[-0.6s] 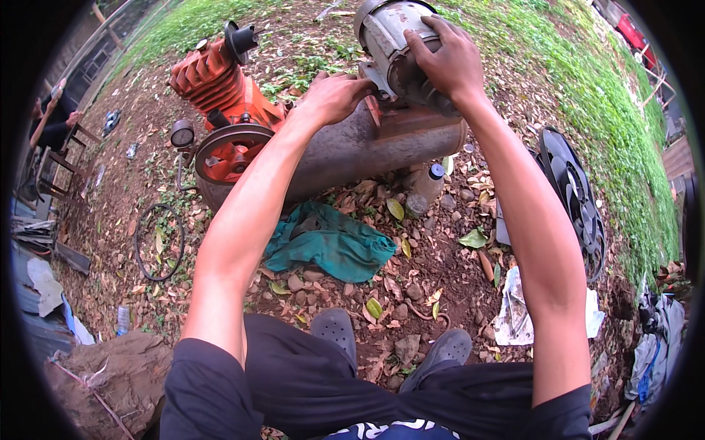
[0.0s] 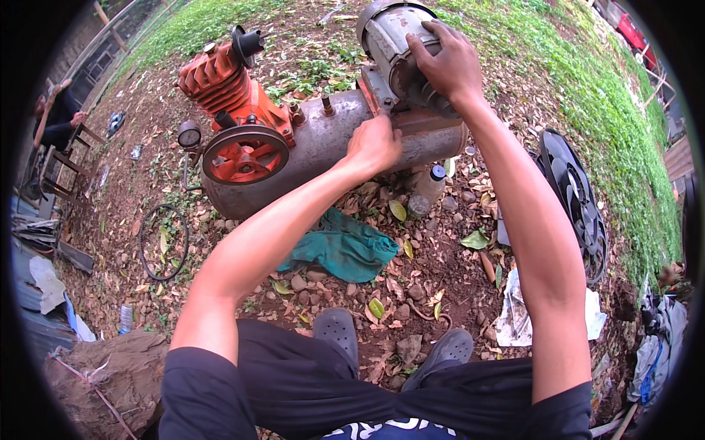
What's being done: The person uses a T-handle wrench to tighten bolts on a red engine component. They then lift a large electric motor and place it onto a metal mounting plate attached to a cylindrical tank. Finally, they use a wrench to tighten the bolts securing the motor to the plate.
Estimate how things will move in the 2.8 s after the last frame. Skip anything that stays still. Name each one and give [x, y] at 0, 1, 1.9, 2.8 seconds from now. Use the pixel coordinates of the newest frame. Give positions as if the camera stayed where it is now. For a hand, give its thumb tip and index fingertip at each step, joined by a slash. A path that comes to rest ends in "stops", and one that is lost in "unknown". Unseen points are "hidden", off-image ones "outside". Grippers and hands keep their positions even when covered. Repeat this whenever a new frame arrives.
small metal wrench: [384, 115] [367, 96] [373, 111] [371, 104]
left hand: [395, 129]/[382, 118] [360, 99]/[374, 93] [372, 125]/[371, 114] [360, 116]/[374, 103]

